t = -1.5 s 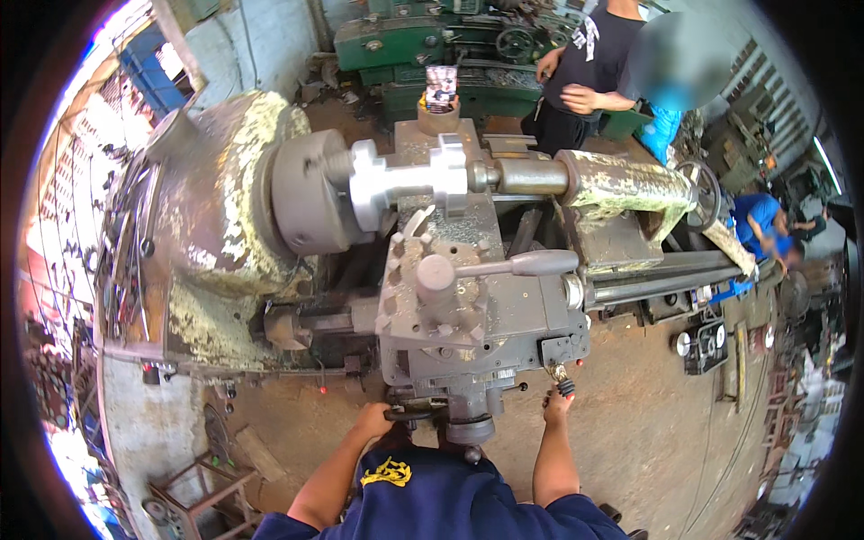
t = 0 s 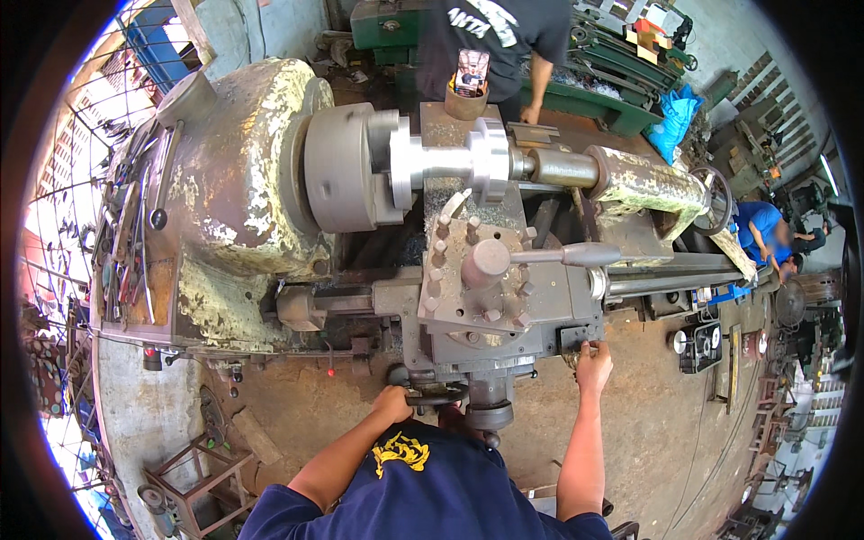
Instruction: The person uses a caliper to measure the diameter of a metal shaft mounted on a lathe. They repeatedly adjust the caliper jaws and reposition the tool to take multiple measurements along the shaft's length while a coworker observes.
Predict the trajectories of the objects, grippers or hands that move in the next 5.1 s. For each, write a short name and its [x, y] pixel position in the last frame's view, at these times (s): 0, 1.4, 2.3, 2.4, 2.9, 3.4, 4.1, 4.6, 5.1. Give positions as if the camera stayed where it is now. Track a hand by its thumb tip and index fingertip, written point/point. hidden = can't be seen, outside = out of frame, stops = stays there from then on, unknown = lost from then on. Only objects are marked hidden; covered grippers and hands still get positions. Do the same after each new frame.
dark metal carriage handwheel: [432, 397] [421, 394] [426, 398] [425, 398] [417, 390] [413, 383] [416, 382] [422, 384] [434, 385]
left hand: [411, 402]/[406, 401] [111, 167]/[109, 162] [402, 411]/[396, 390] [402, 409]/[396, 391] [397, 397]/[395, 386] [398, 390]/[397, 376] [401, 387]/[399, 373] [402, 392]/[400, 381] [408, 394]/[403, 387]

